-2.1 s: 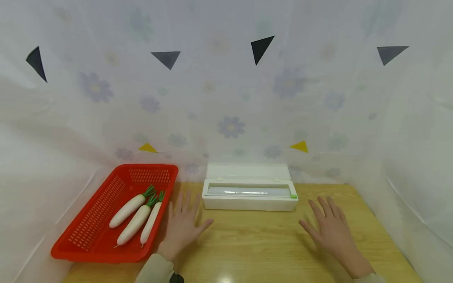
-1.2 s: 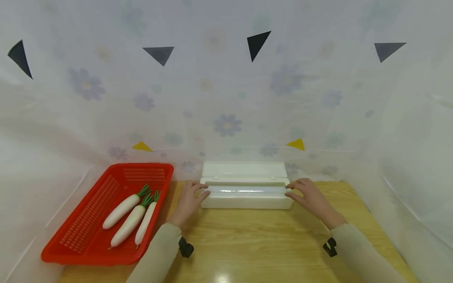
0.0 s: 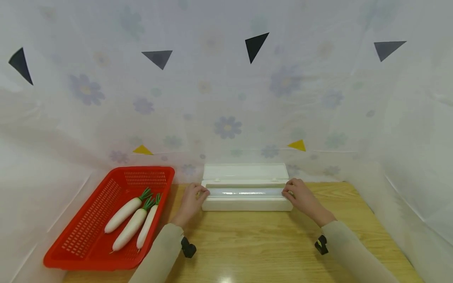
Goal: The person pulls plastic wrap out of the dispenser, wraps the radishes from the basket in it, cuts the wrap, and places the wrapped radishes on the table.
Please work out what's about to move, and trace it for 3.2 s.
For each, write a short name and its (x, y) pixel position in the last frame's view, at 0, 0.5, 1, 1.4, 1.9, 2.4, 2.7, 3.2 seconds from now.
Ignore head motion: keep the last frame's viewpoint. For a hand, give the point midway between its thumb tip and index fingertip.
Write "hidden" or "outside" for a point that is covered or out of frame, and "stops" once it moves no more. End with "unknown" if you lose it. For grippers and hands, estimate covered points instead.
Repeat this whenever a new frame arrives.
clear plastic wrap: (247, 193) (247, 193) (246, 192) (246, 188) (247, 185) stops
left hand: (211, 193) (213, 193) (212, 189) (211, 183) (209, 176) (207, 173) stops
right hand: (285, 195) (284, 195) (284, 190) (286, 184) (289, 178) (291, 174) (293, 172) (297, 176)

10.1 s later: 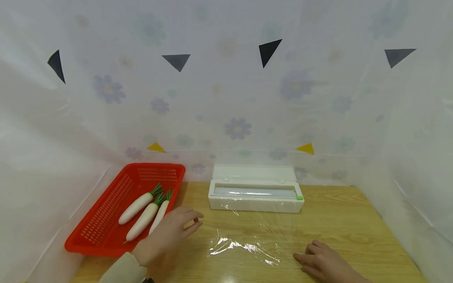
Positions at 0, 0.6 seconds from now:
left hand: (204, 222) (164, 182)

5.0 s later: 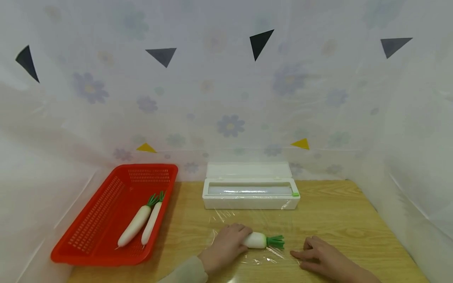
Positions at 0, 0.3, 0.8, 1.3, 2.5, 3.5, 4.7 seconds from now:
white radish with green top: (248, 240) (249, 239) (249, 239) (250, 240) (249, 237) (249, 235) (248, 230)
left hand: (252, 241) (253, 238) (251, 237) (233, 260) (230, 234) (238, 238) (238, 229)
right hand: (297, 259) (298, 259) (292, 259) (288, 264) (282, 236) (280, 233) (258, 231)

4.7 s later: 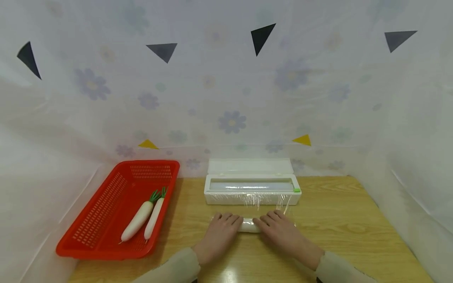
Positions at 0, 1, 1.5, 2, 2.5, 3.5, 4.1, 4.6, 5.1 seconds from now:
white radish with green top: (249, 226) (250, 222) (251, 219) (251, 217) (251, 214) (250, 211) (249, 211) (245, 206) (245, 206)
clear plastic wrap: (251, 215) (251, 215) (252, 213) (252, 212) (253, 209) (252, 207) (249, 207) (246, 202) (246, 202)
left hand: (239, 224) (239, 219) (241, 215) (240, 215) (239, 212) (239, 212) (240, 214) (254, 207) (282, 196)
right hand: (259, 227) (257, 224) (261, 220) (260, 217) (261, 214) (263, 212) (275, 201) (293, 190) (296, 189)

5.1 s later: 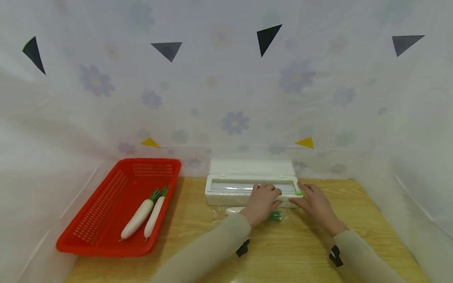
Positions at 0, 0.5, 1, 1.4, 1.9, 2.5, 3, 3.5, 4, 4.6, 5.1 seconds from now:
green slide cutter: (299, 193) (299, 193) (297, 193) (294, 193) (292, 193) (279, 193) (264, 191) (249, 191) (229, 192) (216, 190) (214, 190)
left hand: (283, 199) (301, 193) (301, 194) (298, 193) (296, 193) (282, 192) (268, 192) (251, 191) (230, 191) (219, 191) (216, 191)

